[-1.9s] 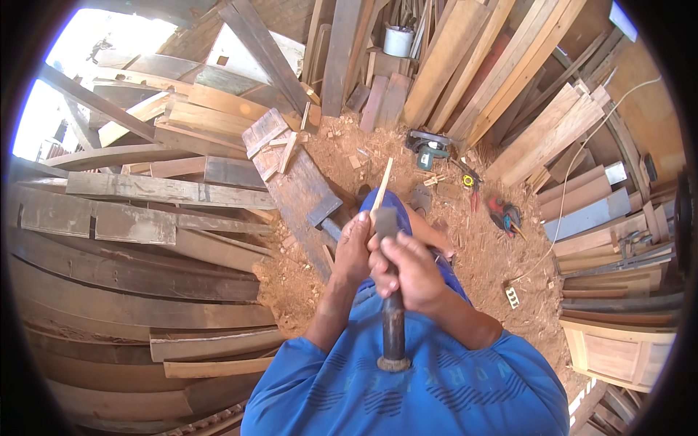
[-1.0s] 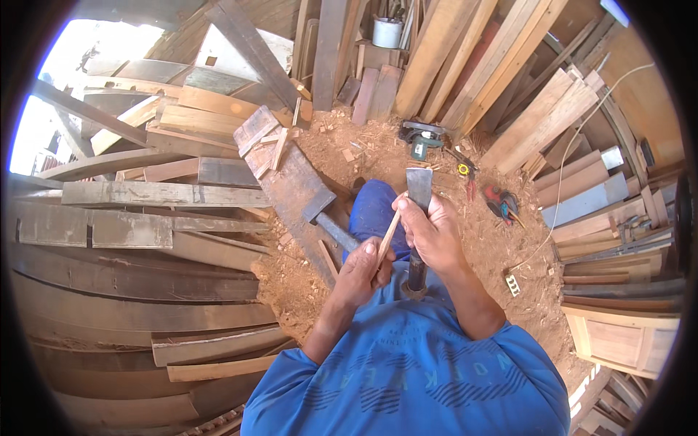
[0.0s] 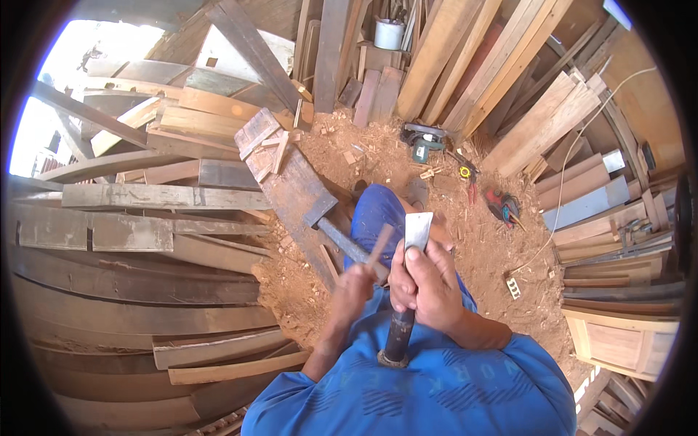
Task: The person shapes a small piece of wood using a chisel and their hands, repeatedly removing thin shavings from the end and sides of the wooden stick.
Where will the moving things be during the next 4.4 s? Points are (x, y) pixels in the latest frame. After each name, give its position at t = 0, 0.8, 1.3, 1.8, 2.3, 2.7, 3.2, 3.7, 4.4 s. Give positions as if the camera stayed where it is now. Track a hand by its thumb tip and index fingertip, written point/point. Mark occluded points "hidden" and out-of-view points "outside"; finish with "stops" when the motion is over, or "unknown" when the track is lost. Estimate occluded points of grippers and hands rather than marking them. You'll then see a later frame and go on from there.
wide chisel with dark handle: (408, 289) (406, 289) (384, 295) (410, 289) (387, 291) (414, 289) (416, 288) (420, 251) (390, 295)
thin tapered wooden peg: (377, 249) (376, 223) (375, 205) (386, 278) (382, 205) (383, 260) (386, 263) (389, 247) (385, 212)
left hand: (359, 265)/(372, 273) (377, 264)/(378, 274) (354, 228)/(366, 234) (377, 279)/(382, 289) (367, 229)/(374, 236) (368, 274)/(371, 276) (371, 275)/(372, 276) (375, 260)/(392, 272) (368, 241)/(380, 247)
right hand: (413, 246)/(400, 255) (409, 251)/(398, 259) (374, 252)/(365, 261) (413, 250)/(402, 259) (383, 245)/(374, 254) (420, 248)/(409, 257) (421, 243)/(409, 256) (402, 221)/(397, 223) (387, 252)/(372, 256)

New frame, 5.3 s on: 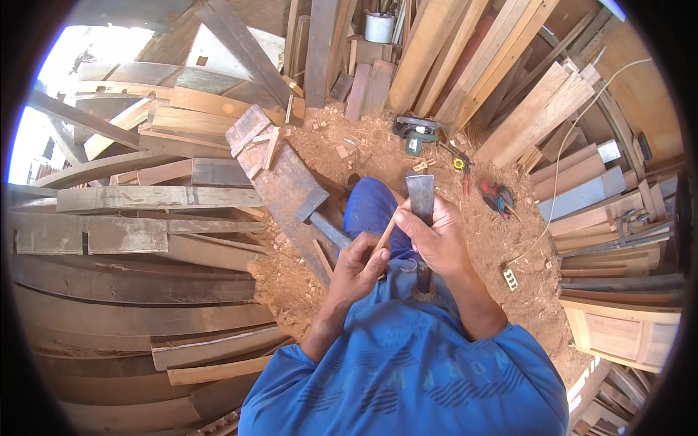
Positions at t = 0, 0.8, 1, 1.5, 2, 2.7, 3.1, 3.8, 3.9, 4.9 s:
wide chisel with dark handle: (423, 237) (425, 238) (432, 236) (419, 239) (382, 290) (429, 251) (428, 238) (395, 274) (383, 291) (382, 289)
thin tapered wooden peg: (386, 234) (384, 249) (394, 244) (387, 224) (379, 202) (378, 258) (394, 234) (380, 199) (379, 196) (380, 192)
left hand: (386, 250)/(386, 251) outside (253, 402)/(362, 432) (381, 241)/(394, 243) (365, 233)/(375, 225) (369, 273)/(380, 278) (391, 252)/(393, 249) (365, 216)/(384, 224) (362, 214)/(379, 222) (358, 208)/(375, 217)
right hand: (400, 211)/(405, 213) (407, 211)/(406, 215) (414, 208)/(413, 210) (421, 193)/(410, 188) (376, 245)/(363, 248) (426, 215)/(418, 216) (409, 210)/(412, 213) (396, 224)/(383, 228) (375, 246)/(364, 253) (373, 243)/(362, 250)

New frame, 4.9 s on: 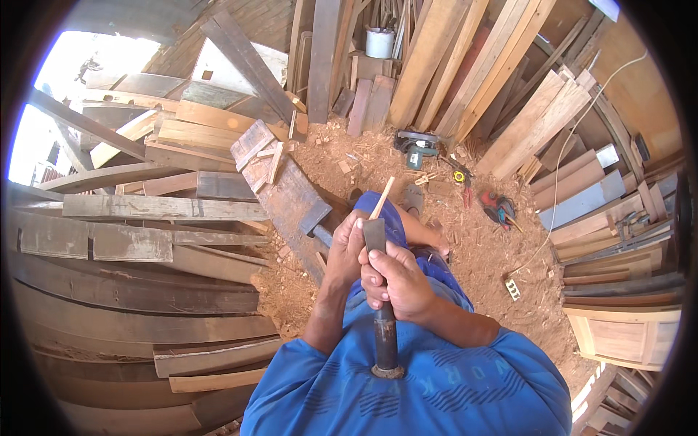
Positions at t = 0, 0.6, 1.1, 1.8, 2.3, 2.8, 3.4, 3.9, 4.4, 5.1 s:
wide chisel with dark handle: (382, 296) (414, 262) (420, 244) (384, 299) (387, 282) (387, 297) (381, 301) (385, 297) (405, 286) (406, 255)
thin tapered wooden peg: (380, 204) (370, 235) (391, 235) (378, 209) (359, 206) (395, 215) (373, 203) (373, 205) (375, 211) (378, 219)
left hand: (359, 219)/(375, 228) (359, 254)/(372, 256) (375, 247)/(388, 259) (362, 232)/(372, 248) (348, 222)/(363, 224) (362, 248)/(369, 249) (351, 223)/(359, 220) (356, 233)/(362, 229) (379, 269)/(383, 270) (362, 232)/(380, 247)
right hand: (373, 252)/(363, 259) (406, 225)/(403, 228) (406, 213)/(403, 212) (380, 254)/(370, 264) (386, 231)/(375, 237) (380, 251)/(372, 263) (369, 256)/(362, 267) (375, 254)/(366, 265) (405, 248)/(395, 261) (413, 209)/(402, 207)

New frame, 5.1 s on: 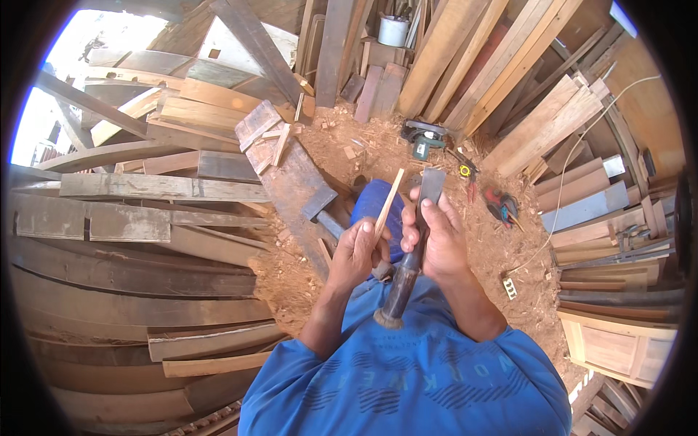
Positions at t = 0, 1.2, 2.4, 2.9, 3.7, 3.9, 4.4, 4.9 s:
wide chisel with dark handle: (414, 249) (422, 281) (422, 285) (425, 250) (399, 288) (403, 290) (448, 235) (475, 280)
thin tapered wooden peg: (386, 209) (385, 256) (389, 251) (398, 237) (399, 204) (402, 207) (406, 250) (470, 234)
left hand: (369, 222)/(386, 237) (358, 259)/(372, 279) (370, 266)/(381, 267) (379, 245)/(394, 259) (378, 225)/(390, 227) (382, 235)/(392, 234) (395, 261)/(396, 251) (390, 232)/(387, 213)
right hand: (423, 201)/(412, 198) (426, 234)/(414, 241) (427, 241)/(415, 249) (420, 209)/(413, 210) (398, 242)/(388, 246) (404, 244)/(394, 250) (429, 234)/(429, 237) (465, 255)/(466, 262)

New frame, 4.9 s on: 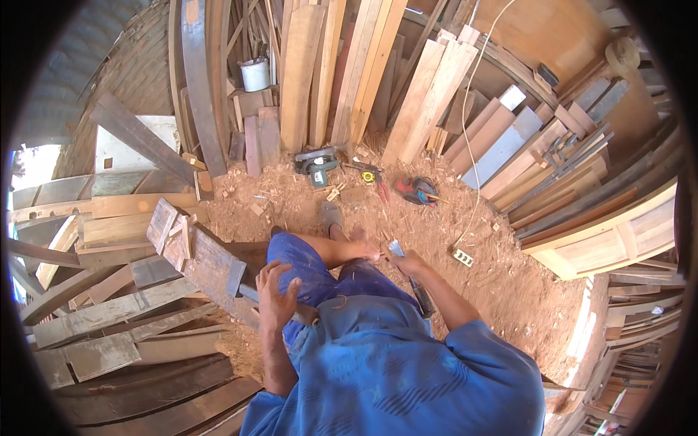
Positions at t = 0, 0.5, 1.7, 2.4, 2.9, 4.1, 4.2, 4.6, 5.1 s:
wide chisel with dark handle: (412, 278) (465, 206) (377, 274) (362, 259) (318, 298) (307, 344) (311, 340) (289, 327) (288, 357)
thicker flat wooden stick: (255, 326) (255, 326) (255, 326) (226, 308) (251, 284) (278, 287) (305, 299) (239, 276) (244, 281)
left hand: (299, 282)/(288, 267) (290, 281)/(282, 269) (239, 312)/(237, 317) (227, 309)/(221, 300) (259, 292)/(262, 277) (276, 307)/(291, 309) (297, 315)/(307, 316) (236, 288)/(257, 286) (240, 302)/(256, 305)
right hand: (392, 261)/(396, 266) (464, 175)/(464, 186) (372, 270)/(374, 262) (331, 241)/(332, 247) (292, 281)/(290, 288) (287, 314)/(283, 320) (299, 310)/(296, 317) (271, 291)/(258, 290) (263, 330)/(263, 336)

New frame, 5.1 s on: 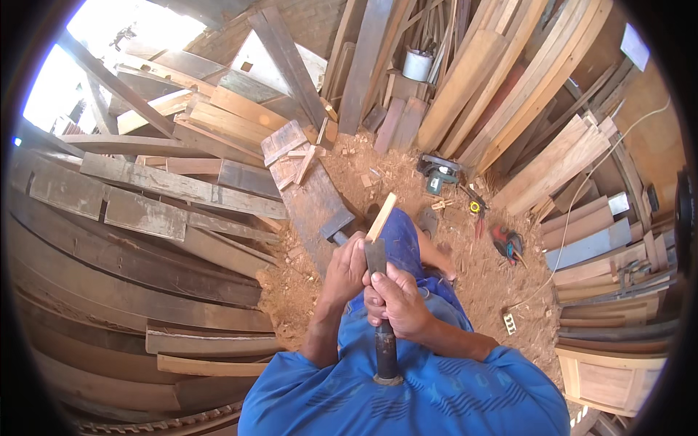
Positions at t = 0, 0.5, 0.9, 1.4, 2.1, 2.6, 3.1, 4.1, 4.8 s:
wide chisel with dark handle: (382, 310) (395, 303) (392, 291) (381, 308) (378, 306) (409, 285) (387, 302) (389, 302) (434, 266)
thicker flat wooden stick: (377, 225) (358, 239) (376, 216) (378, 218) (371, 210) (360, 243) (387, 209) (383, 223) (388, 256)
left hand: (362, 240)/(370, 251) (348, 254)/(365, 263) (360, 222)/(381, 233) (363, 242)/(371, 253) (353, 224)/(371, 239) (353, 261)/(368, 266) (368, 231)/(377, 237) (371, 261)/(373, 267) (376, 261)/(374, 248)
right hand: (377, 273)/(370, 279) (395, 268)/(384, 265) (393, 251)/(384, 253) (378, 271)/(371, 278) (368, 268)/(363, 275) (412, 246)/(403, 250) (381, 269)/(374, 274) (391, 270)/(382, 275) (425, 236)/(424, 241)

